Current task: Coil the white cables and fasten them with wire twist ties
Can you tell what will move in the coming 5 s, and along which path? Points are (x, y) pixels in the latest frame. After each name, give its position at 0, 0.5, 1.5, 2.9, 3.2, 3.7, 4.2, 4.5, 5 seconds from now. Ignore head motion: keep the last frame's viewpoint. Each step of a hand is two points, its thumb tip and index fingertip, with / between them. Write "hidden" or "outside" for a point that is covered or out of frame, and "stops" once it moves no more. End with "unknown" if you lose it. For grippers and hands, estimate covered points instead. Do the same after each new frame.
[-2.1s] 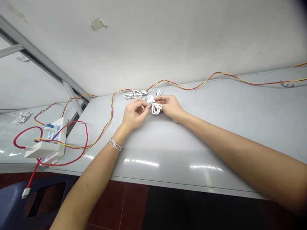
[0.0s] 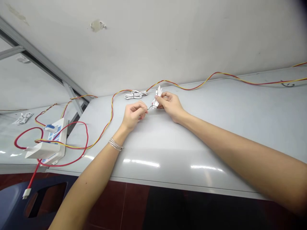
coiled white cable: (157, 99) (149, 113) (150, 117) stops
black wire twist tie: (150, 107) (141, 101) (148, 101) (150, 104) stops
left hand: (147, 110)/(146, 115) (139, 101)/(139, 109) (147, 106)/(146, 107) (152, 109)/(149, 107) stops
right hand: (153, 96)/(160, 99) (146, 112)/(151, 107) (151, 103)/(152, 104) (149, 107)/(153, 106) (150, 107)/(152, 106) (151, 108)/(150, 107) (151, 109)/(149, 109) stops

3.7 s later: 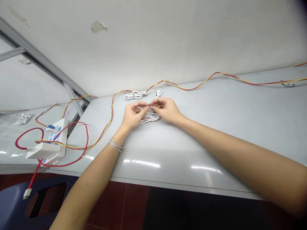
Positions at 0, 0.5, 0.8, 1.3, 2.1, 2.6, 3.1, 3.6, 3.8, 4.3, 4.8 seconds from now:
left hand: (151, 107)/(148, 108) (152, 106)/(146, 107) (151, 106)/(146, 108) (151, 108)/(147, 109) (150, 105)/(148, 105) (149, 105)/(145, 106) (149, 105)/(144, 108) (148, 104)/(146, 100) (148, 104)/(146, 101) (149, 106)/(148, 102) (148, 104)/(148, 104)

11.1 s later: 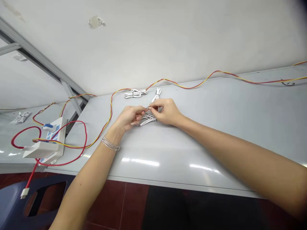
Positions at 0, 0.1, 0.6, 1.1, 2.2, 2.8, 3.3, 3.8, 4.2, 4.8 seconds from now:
black wire twist tie: (147, 109) (147, 108) (148, 105) (148, 105) (147, 108) (147, 106) (149, 103) (147, 101) (146, 102) (146, 104)
left hand: (147, 110)/(146, 112) (147, 109)/(146, 111) (147, 106)/(147, 108) (149, 105)/(146, 106) (148, 110)/(146, 111) (147, 107)/(145, 108) (148, 106)/(146, 104) (148, 105)/(146, 105) (148, 103)/(146, 106) (148, 102)/(144, 102)
right hand: (152, 110)/(149, 113) (152, 110)/(149, 113) (150, 103)/(151, 108) (149, 105)/(150, 108) (152, 110)/(149, 111) (151, 106)/(150, 106) (151, 102)/(153, 104) (148, 104)/(151, 106) (148, 107)/(149, 109) (148, 108)/(151, 110)

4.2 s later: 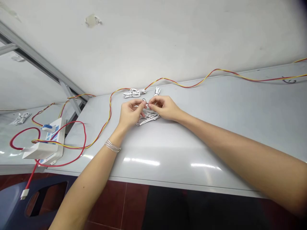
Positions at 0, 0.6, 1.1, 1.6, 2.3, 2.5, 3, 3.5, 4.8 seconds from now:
left hand: (148, 102)/(146, 105) (147, 101)/(144, 101) (150, 104)/(146, 103) (149, 105)/(147, 104) (147, 101)/(145, 101) (146, 101)/(145, 101) (149, 104)/(147, 103) (152, 105)/(149, 107) (155, 108)/(150, 109)
right hand: (148, 107)/(149, 108) (148, 108)/(150, 110) (147, 107)/(150, 107) (148, 107)/(150, 108) (148, 102)/(151, 105) (148, 103)/(150, 105) (149, 100)/(151, 103) (148, 103)/(148, 103) (152, 102)/(153, 102)

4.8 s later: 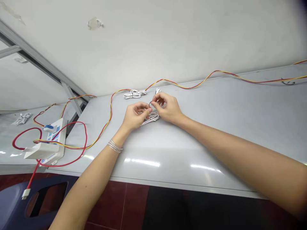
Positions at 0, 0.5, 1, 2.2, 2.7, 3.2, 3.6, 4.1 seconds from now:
left hand: (156, 109)/(151, 110) (155, 109)/(150, 110) (146, 107)/(147, 106) (152, 106)/(150, 109) (153, 108)/(151, 106) (149, 106)/(148, 106) (151, 108)/(149, 108) (151, 109)/(150, 110)

